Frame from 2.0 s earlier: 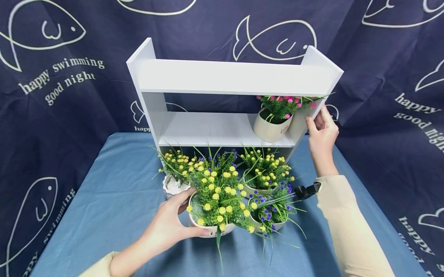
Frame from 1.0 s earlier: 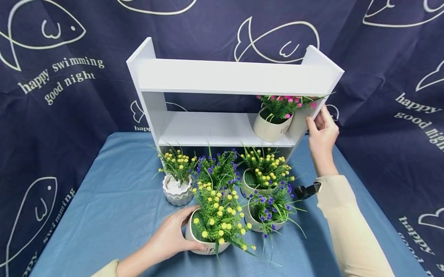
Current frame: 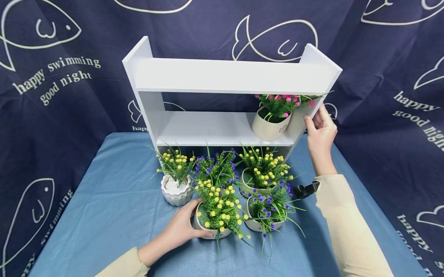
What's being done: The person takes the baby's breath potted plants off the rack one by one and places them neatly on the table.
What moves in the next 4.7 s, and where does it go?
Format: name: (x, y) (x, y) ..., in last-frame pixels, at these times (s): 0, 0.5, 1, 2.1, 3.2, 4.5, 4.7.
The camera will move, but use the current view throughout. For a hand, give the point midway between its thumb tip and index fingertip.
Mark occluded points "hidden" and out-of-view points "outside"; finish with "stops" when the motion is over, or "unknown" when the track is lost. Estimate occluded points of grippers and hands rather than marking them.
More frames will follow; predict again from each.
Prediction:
left hand: (211, 217) (213, 215) (215, 212) (213, 213) (228, 148) (274, 113) (277, 115)

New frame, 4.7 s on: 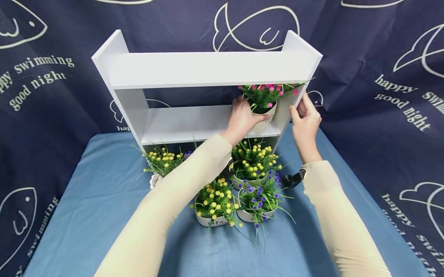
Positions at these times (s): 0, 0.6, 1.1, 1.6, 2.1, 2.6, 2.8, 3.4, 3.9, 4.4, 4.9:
pink baby's breath plant in cream oval pot: (262, 105) (261, 105) (255, 107) (247, 110) (241, 114) (232, 119) (227, 122) (202, 131) (177, 142) (151, 161) (145, 190)
left hand: (262, 107) (261, 110) (256, 109) (245, 116) (238, 119) (225, 123) (220, 126) (195, 142) (170, 154) (143, 173) (135, 204)

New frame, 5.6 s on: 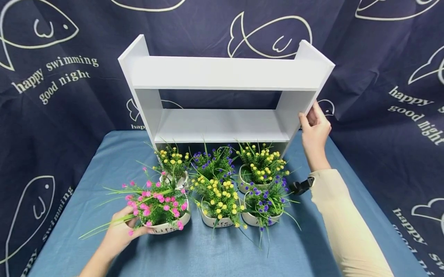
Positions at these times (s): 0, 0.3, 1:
pink baby's breath plant in cream oval pot: (163, 209) (171, 214) (175, 211)
left hand: (151, 227) (165, 220) (171, 220)

